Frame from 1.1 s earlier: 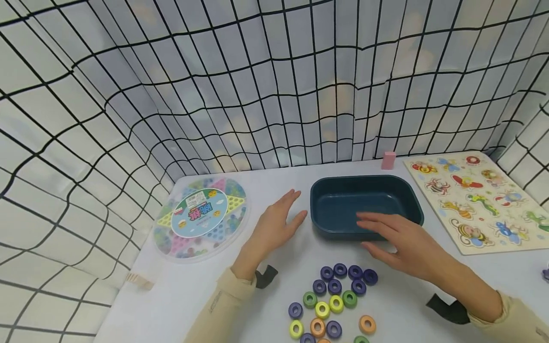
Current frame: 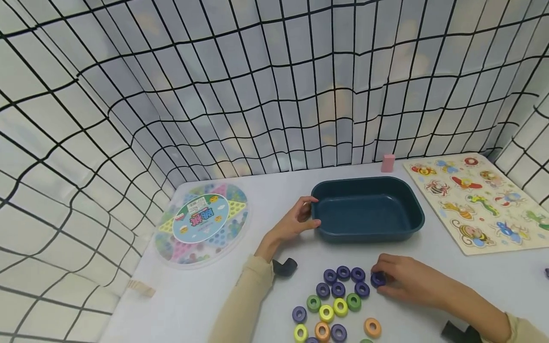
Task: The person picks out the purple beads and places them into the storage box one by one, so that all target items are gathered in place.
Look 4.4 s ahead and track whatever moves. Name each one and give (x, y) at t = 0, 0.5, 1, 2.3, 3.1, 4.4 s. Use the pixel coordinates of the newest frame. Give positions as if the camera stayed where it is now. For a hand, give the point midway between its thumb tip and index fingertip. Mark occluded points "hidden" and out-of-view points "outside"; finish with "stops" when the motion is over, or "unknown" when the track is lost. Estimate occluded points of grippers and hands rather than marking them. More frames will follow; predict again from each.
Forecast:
purple ring bead: (378, 279) (379, 244) (349, 199) (331, 196) (325, 202) (325, 202)
purple ring bead: (358, 274) (358, 274) (358, 274) (358, 274) (358, 274) (383, 271)
right hand: (362, 283) (364, 247) (335, 203) (317, 203) (330, 247) (367, 275)

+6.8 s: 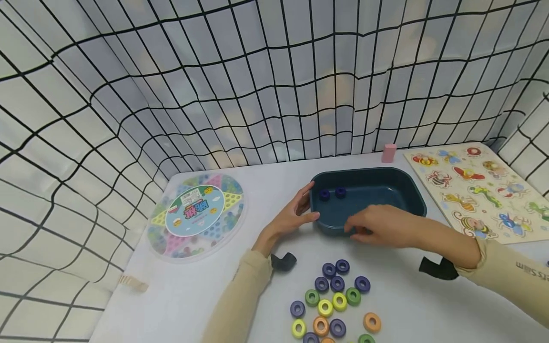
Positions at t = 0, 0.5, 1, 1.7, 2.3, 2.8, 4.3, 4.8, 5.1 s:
purple ring bead: (362, 284) (366, 287) (371, 281) (375, 198) (357, 184) (355, 189) stops
purple ring bead: (342, 267) (342, 267) (342, 267) (342, 267) (342, 267) (342, 267) (345, 270) (360, 273) (368, 271)
right hand: (338, 236) (354, 289) (357, 283) (360, 202) (345, 188) (343, 190) (334, 273) (349, 276) (356, 273)

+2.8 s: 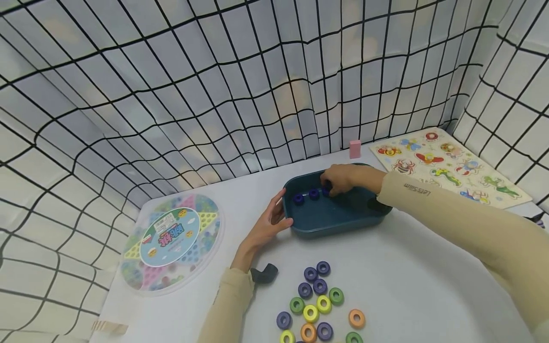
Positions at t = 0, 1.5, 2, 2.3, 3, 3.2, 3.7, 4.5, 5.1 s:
purple ring bead: (323, 268) (325, 272) (340, 272) (346, 269) (341, 209) (337, 192) (336, 178) (339, 185) (340, 187)
right hand: (315, 191) (314, 277) (328, 277) (334, 273) (326, 212) (322, 196) (323, 184) (328, 189) (311, 205)

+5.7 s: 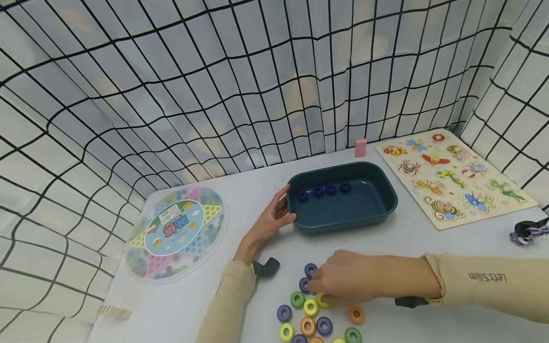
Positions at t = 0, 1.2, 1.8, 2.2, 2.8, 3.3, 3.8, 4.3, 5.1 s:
purple ring bead: (324, 326) (322, 328) (327, 304) (329, 274) (344, 209) (351, 186) (356, 181) (357, 182) hidden
right hand: (309, 297) (316, 332) (316, 307) (316, 277) (328, 214) (336, 192) (348, 187) (346, 185) (322, 195)

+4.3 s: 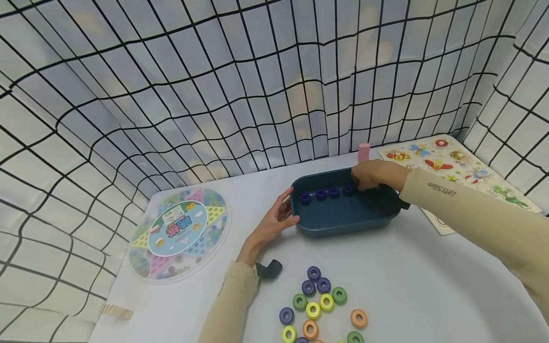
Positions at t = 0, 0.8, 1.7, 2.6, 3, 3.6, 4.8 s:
purple ring bead: (302, 341) (302, 341) (302, 341) hidden hidden (319, 222) (302, 205)
right hand: (350, 188) (326, 198) outside unknown

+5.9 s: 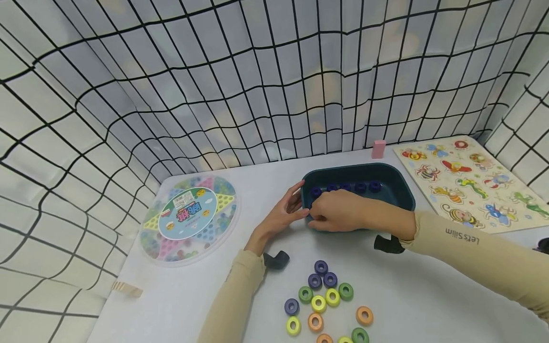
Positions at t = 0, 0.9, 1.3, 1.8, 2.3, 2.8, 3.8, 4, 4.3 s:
purple ring bead: (292, 307) (291, 309) (291, 310) (290, 308) (294, 289) (310, 259) (334, 196) (333, 194) (328, 196)
right hand: (306, 227) (282, 309) (283, 309) (280, 308) (284, 291) (297, 262) (321, 199) (320, 198) (315, 200)

